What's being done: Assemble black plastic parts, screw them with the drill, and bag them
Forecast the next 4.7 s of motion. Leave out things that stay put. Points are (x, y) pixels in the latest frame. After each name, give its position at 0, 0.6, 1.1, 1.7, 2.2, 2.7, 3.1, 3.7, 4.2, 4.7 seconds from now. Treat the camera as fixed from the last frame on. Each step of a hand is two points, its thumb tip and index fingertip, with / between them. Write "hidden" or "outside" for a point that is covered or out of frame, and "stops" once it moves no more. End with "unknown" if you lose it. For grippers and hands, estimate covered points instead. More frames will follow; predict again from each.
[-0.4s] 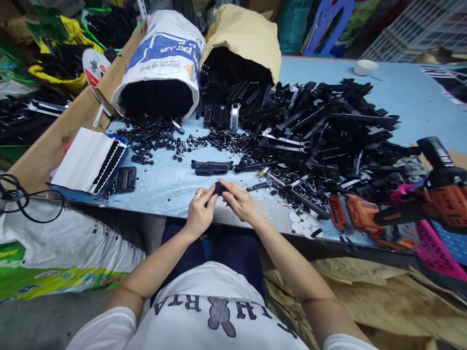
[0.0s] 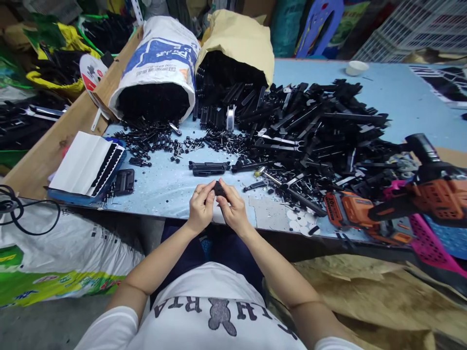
black plastic channel bar: (220, 191) (203, 201) (201, 205) (200, 206) (220, 200) stops
short black plastic link: (213, 193) hidden hidden hidden hidden (211, 209) (211, 209) (211, 209) (211, 209) hidden
black forked plastic arm: hidden (243, 164) (241, 213) (242, 211) (254, 215) (254, 215) (254, 215) (254, 215) (239, 214) (243, 214)
small metal pin: hidden hidden hidden hidden hidden hidden (260, 194) (240, 202) (236, 204) hidden
left hand: (212, 195)/(216, 184) (209, 202)/(213, 195) (224, 222)/(221, 200) (218, 213)/(219, 201) (276, 193)/(275, 194) (212, 184)/(214, 181) (202, 192)/(204, 191) (203, 194)/(207, 190) (207, 196)/(209, 189) (236, 217)/(233, 202)
right hand: (218, 198)/(218, 179) (249, 173)/(247, 164) (233, 219)/(236, 214) (233, 213)/(235, 208) (290, 199)/(287, 198) (279, 195)/(280, 195) (260, 196)/(259, 193) (244, 203)/(242, 199) (242, 207)/(236, 201) (239, 217)/(235, 203)

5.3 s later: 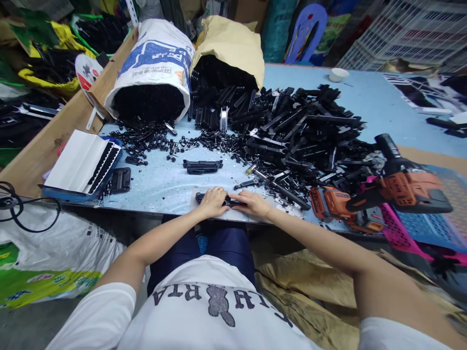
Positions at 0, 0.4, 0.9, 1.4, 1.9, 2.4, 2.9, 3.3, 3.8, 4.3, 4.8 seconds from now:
black plastic channel bar: (215, 199) (214, 198) (213, 197) (214, 197) (217, 201) (220, 256) (205, 188) (209, 170) stops
black forked plastic arm: (238, 204) (243, 208) (246, 206) (246, 206) (239, 205) (240, 264) (214, 190) (207, 173) stops
black plastic channel bar: (224, 119) (224, 119) (224, 119) (224, 119) (224, 119) (224, 119) (224, 119) (224, 114) (217, 133) (211, 199) (207, 196)
left hand: (228, 208)/(226, 197) (220, 207)/(220, 203) (206, 205)/(201, 211) (205, 207)/(203, 210) (223, 198)/(214, 199) (207, 244)/(213, 249) (217, 196)/(213, 179) (172, 144)/(167, 141) (164, 149)/(158, 147) (159, 148)/(155, 147) (161, 147)/(158, 147)
right hand: (235, 208)/(228, 197) (225, 204)/(219, 190) (202, 201)/(194, 191) (204, 202)/(198, 193) (235, 210)/(247, 208) (256, 256)/(241, 256) (217, 136)/(218, 132) (218, 124)/(228, 112) (214, 147)/(211, 140) (217, 212)/(212, 206) (206, 200)/(204, 191)

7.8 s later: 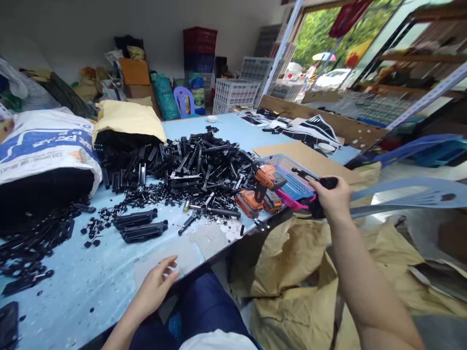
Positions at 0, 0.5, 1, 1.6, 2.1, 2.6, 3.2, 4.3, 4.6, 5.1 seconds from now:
black plastic channel bar: (326, 184) (203, 216) (152, 264) (154, 258) (158, 256) (166, 257) (157, 250) (162, 263) (153, 269) (151, 269)
short black plastic link: hidden hidden hidden hidden (139, 267) (145, 262) (148, 252) hidden hidden hidden
left hand: (179, 268)/(179, 255) (125, 262)/(125, 253) (62, 235)/(61, 233) (67, 246)/(58, 249) (138, 256)/(142, 242) (148, 262)/(150, 250) (149, 255)/(151, 240) (162, 271)/(170, 255) (154, 271)/(161, 259) (165, 265)/(168, 256)
right hand: (308, 181)/(320, 181) (191, 222)/(193, 214) (152, 270)/(146, 259) (155, 264)/(149, 251) (149, 244)/(148, 234) (157, 257)/(152, 240) (156, 258)/(153, 237) (181, 160)/(182, 159) (181, 161)/(179, 162) (185, 270)/(189, 261)

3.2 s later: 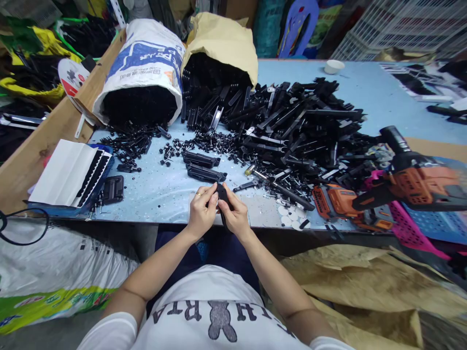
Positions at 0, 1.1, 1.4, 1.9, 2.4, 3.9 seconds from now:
black plastic channel bar: (223, 196) (215, 207) (206, 207) (204, 206) (202, 208) (204, 203)
black forked plastic arm: hidden hidden hidden (233, 218) (229, 217) (231, 208)
left hand: (216, 196)/(220, 185) (213, 213)/(223, 204) (207, 209)/(214, 204) (217, 210)/(220, 204) (226, 227)/(220, 205) (221, 208)/(219, 192)
right hand: (220, 202)/(221, 183) (273, 114)/(272, 114) (276, 114)/(270, 115) (232, 224)/(237, 218) (228, 221)/(233, 216) (229, 211)/(234, 206)

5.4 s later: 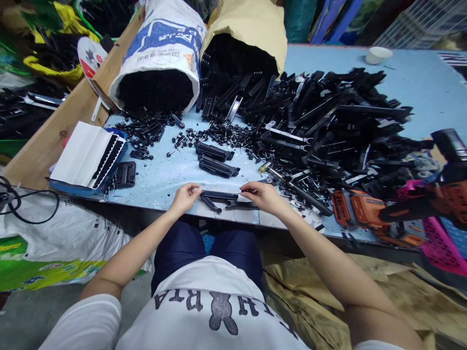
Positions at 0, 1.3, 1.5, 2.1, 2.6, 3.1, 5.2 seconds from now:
black plastic channel bar: (220, 195) (219, 196) (219, 196) (243, 232) (216, 172) stops
black forked plastic arm: (242, 205) (246, 200) (244, 205) (252, 238) (220, 176) (216, 177) (216, 177)
black plastic channel bar: (233, 109) (233, 109) (233, 109) (233, 109) (233, 109) (240, 97) (236, 197)
left hand: (202, 188)/(200, 188) (234, 207)/(231, 192) (231, 202)/(221, 197) (239, 230)/(244, 207) (229, 179)/(231, 167) (160, 134)/(160, 134) unknown
right hand: (243, 193)/(241, 192) (240, 206)/(235, 193) (242, 210)/(254, 202) (237, 199)/(225, 188) (233, 125)/(235, 121) (237, 109)/(244, 102) (241, 42)/(243, 38)

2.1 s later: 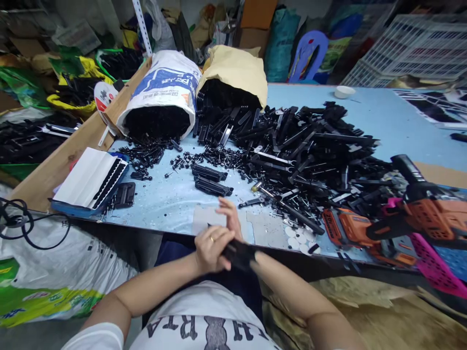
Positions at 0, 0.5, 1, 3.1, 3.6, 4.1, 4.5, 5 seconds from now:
tan sack of parts: (232, 80) (232, 80) (232, 80) (230, 81) (221, 76) (222, 85) (230, 90) (230, 90)
black plastic channel bar: (235, 253) (211, 192) stops
black forked plastic arm: (244, 259) (214, 196) (210, 198) stops
black plastic channel bar: (226, 135) (226, 135) (230, 127) (230, 217) (230, 217) (230, 217) (230, 217) (224, 220)
short black plastic link: hidden hidden hidden hidden hidden (193, 212) (196, 214) (210, 218)
left hand: (229, 250)/(236, 227) (222, 199)/(224, 188) (159, 157)/(159, 157) unknown
right hand: (228, 218)/(217, 208) (225, 150)/(226, 147) (228, 137)/(234, 131) (228, 87)/(229, 84) (226, 85)/(228, 85) (236, 97)/(243, 101) (218, 145)/(228, 148) (223, 213)/(218, 201)

